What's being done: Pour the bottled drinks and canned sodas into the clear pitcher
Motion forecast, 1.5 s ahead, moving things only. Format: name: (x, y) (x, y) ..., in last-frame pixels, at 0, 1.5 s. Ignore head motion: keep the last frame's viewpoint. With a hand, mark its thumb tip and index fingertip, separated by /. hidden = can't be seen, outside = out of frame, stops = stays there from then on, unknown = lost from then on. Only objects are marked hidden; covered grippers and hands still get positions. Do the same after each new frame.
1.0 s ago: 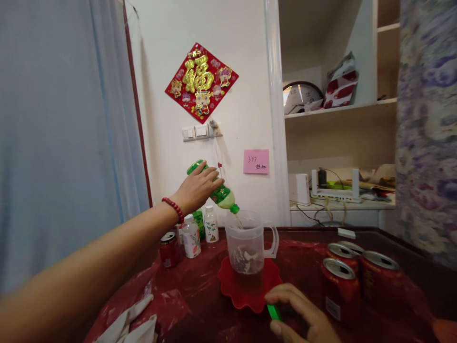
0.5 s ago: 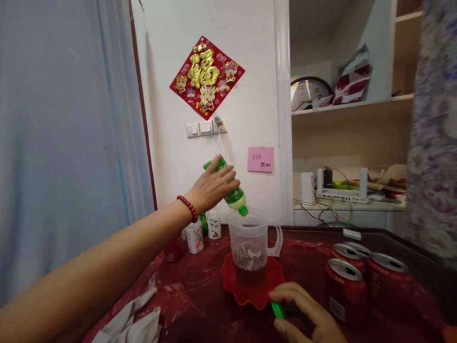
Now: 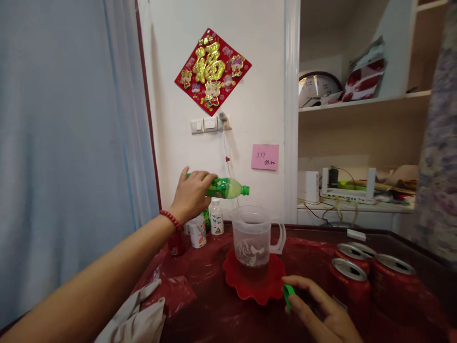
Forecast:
green plastic bottle: (216, 187) (240, 281)
left hand: (209, 193)/(218, 179) (216, 281)/(239, 260)

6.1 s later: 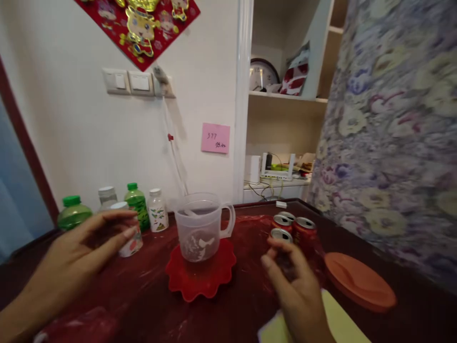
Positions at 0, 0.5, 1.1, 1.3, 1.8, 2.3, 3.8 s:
red soda can: (281, 244) (281, 244) (284, 250) (284, 253) (160, 176) (164, 191) (175, 168)
left hand: (134, 227)/(136, 218) (288, 288)/(267, 236) (299, 276)/(279, 244) (307, 287)/(282, 238) (163, 198)/(162, 178) (147, 201)/(165, 183) (162, 156)/(183, 158)
right hand: (267, 253)/(268, 241) (306, 225)/(307, 220) (330, 225)/(326, 224) (328, 227)/(324, 227) (274, 242)/(273, 238) (255, 258)/(251, 253) (257, 257)/(251, 251)

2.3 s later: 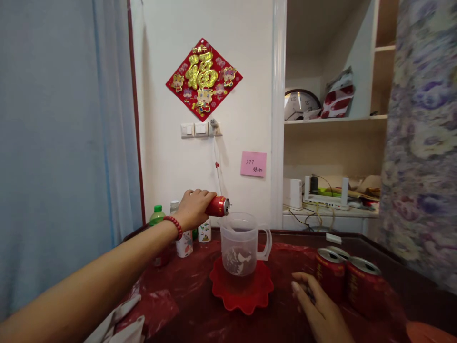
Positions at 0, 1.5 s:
red soda can: (216, 206) (226, 190)
left hand: (205, 212)/(217, 199) (218, 181)/(231, 182)

